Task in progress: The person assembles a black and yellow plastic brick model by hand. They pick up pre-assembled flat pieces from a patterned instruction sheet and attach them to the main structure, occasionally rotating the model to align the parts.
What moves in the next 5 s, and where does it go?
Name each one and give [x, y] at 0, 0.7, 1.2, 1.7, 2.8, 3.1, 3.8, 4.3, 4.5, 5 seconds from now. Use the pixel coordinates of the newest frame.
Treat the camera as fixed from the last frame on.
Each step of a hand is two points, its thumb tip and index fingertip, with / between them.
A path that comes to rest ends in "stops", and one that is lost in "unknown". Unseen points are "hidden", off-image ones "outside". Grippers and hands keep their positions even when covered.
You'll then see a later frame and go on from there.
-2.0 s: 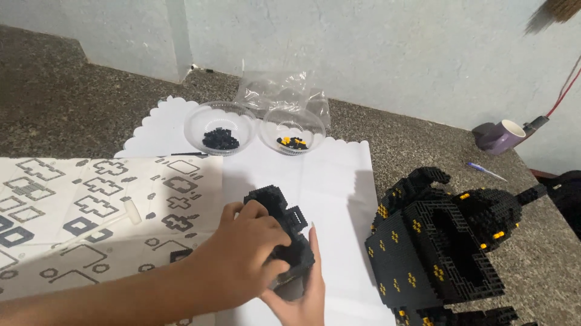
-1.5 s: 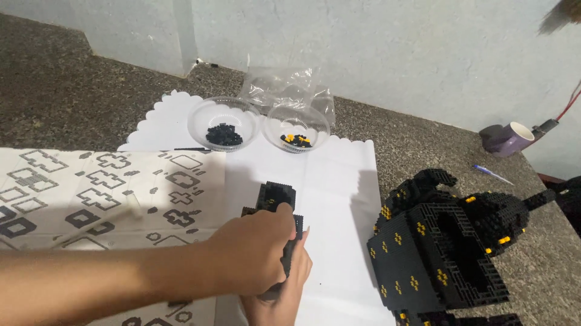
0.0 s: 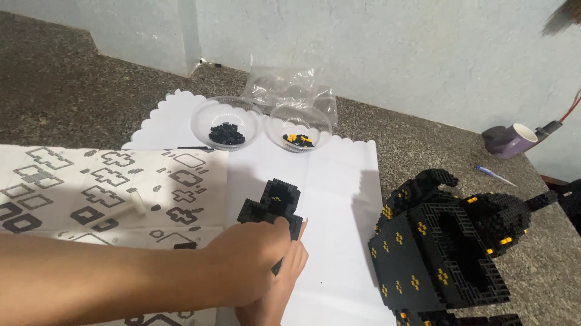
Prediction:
small black and yellow brick model section: hidden hidden [273, 231] [272, 232] [275, 243] [280, 239] [292, 232] [283, 240] [283, 241] [269, 248]
short black brick strip: hidden hidden [247, 214] hidden [184, 239] stops
left hand: [256, 262]/[270, 257] [270, 241]/[265, 251] [240, 229]/[255, 215] [183, 248]/[208, 232] [254, 229]/[267, 249] [254, 226]/[268, 246] [296, 272]/[289, 252] [264, 256]/[266, 260] [264, 253]/[272, 252] [252, 234]/[247, 216]

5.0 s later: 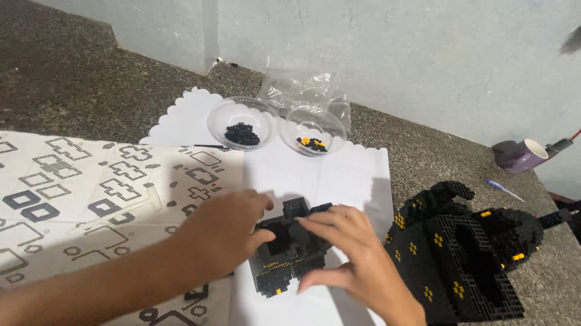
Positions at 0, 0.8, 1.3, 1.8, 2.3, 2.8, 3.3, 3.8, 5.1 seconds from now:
open stepped black brick outline: hidden hidden [290, 212] [268, 198] [293, 220] [326, 231] [347, 230] [363, 243] [363, 256]
short black brick strip: [209, 235] [209, 235] [209, 235] [209, 235] [209, 235] [209, 235] [202, 218] hidden [291, 219]
left hand: [272, 234]/[267, 215] [255, 231]/[269, 225] [272, 222]/[270, 218] [215, 184]/[221, 176] [257, 199]/[260, 193] [249, 204]/[247, 199] [231, 227]/[231, 204] [307, 243]/[307, 191] [306, 224]/[304, 211]
right hand: [300, 279]/[300, 222] [289, 229]/[271, 199] [291, 215]/[272, 187] [343, 198]/[339, 167] [341, 243]/[339, 218] [365, 227]/[355, 225] [391, 233]/[376, 234] [413, 251]/[398, 251] [419, 278]/[400, 266]

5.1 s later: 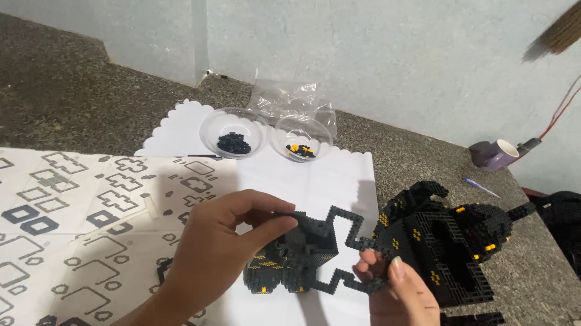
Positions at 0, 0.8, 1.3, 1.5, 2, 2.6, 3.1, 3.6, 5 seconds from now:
open stepped black brick outline: [345, 251] [334, 250] [344, 258] [353, 268] [366, 276] [374, 284] stops
short black brick strip: [277, 218] [294, 222] [297, 231] [302, 238] [308, 250] [315, 254] [315, 253] hidden hidden
left hand: [292, 224]/[290, 213] [285, 229]/[284, 218] [290, 244]/[293, 219] [303, 256]/[301, 220] [318, 265]/[313, 229] [325, 272]/[318, 236] [325, 268]/[321, 234] [313, 255]/[327, 244] [310, 260]/[321, 251]
right hand: [397, 269]/[380, 260] [353, 256]/[350, 239] [357, 261]/[356, 243] [371, 274]/[370, 252] [386, 282]/[377, 261] [395, 290]/[384, 269] [397, 291]/[390, 268] [394, 291]/[386, 269] [401, 291]/[386, 271]

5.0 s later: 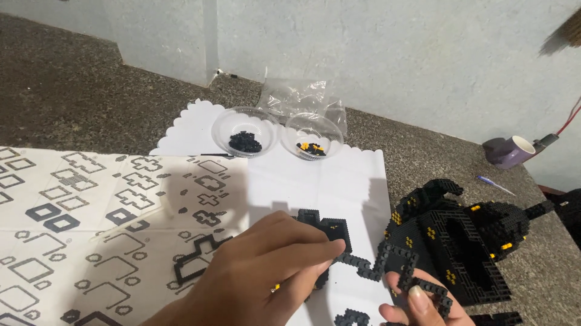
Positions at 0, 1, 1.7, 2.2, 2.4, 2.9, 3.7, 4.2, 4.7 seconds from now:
open stepped black brick outline: [389, 283] [386, 281] [385, 280] [388, 283] [384, 281] [371, 274] [359, 268] [343, 268] [344, 265]
short black brick strip: hidden hidden hidden hidden hidden hidden hidden [268, 280] [239, 290]
left hand: [325, 257]/[336, 248] [312, 240]/[324, 232] [322, 254]/[332, 246] [330, 259]/[340, 248] [325, 256]/[337, 243] [327, 255]/[328, 241] [320, 259]/[311, 251] [299, 255]/[295, 241] [265, 265]/[272, 259]
right hand: [414, 289]/[398, 269] [407, 288]/[396, 268] [405, 283]/[393, 263] [409, 292]/[400, 271] [406, 293]/[394, 271] [394, 280]/[384, 266] [380, 282]/[360, 270] [368, 274]/[353, 262] [360, 267]/[353, 253]

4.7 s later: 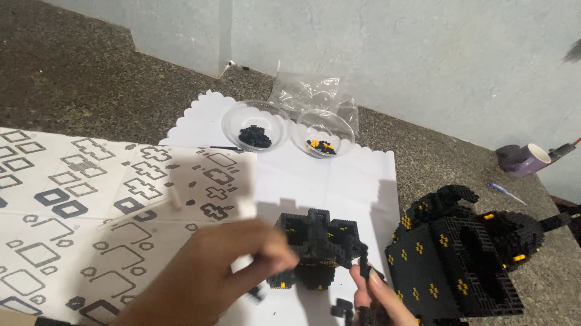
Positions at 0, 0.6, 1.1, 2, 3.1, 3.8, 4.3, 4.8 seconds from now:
open stepped black brick outline: [354, 267] [320, 253] [296, 274] [204, 211] [209, 221] [202, 218] stops
short black brick strip: [256, 292] [181, 260] [152, 248] stops
small white plastic mallet: [152, 206] [152, 206] [152, 206] [114, 181] [187, 201] [174, 189] [161, 210] [158, 237]
left hand: [281, 266]/[287, 259] [182, 233]/[181, 225] [276, 266]/[277, 254] [136, 190]/[135, 185] [198, 206]/[210, 197] [177, 202]/[197, 183] [161, 218]/[176, 192] [160, 252]/[171, 225]
right hand: [371, 271]/[363, 255] [352, 251]/[330, 240] [331, 269]/[309, 262] [210, 203]/[234, 189] [207, 246]/[212, 233] [205, 247]/[210, 233] [204, 249]/[211, 239] [203, 253]/[217, 227]

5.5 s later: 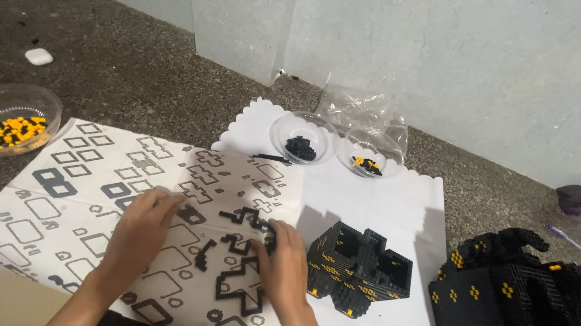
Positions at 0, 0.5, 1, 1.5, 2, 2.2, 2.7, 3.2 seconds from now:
small black and yellow brick model section: [357, 268] [357, 268] [357, 268] [357, 268] [357, 268] [357, 268] [369, 272] [367, 270]
open stepped black brick outline: [249, 230] [241, 226] [314, 212] [367, 238] [376, 248] [373, 251] [377, 254] [372, 255]
small white plastic mallet: [168, 199] [171, 202] [174, 206] [178, 210] stops
left hand: [183, 210]/[184, 203] [203, 208]/[216, 205] [271, 195]/[282, 184] [333, 223]/[337, 212] [347, 226]/[348, 220] [345, 225]/[347, 221] [352, 264]/[355, 246] [348, 266]/[355, 255]
right hand: [253, 244]/[272, 220] [259, 233]/[268, 216] [356, 213]/[355, 201] [398, 261]/[397, 238] [397, 283]/[405, 244] [393, 288]/[401, 244] [390, 295]/[406, 249] [393, 295]/[407, 253]

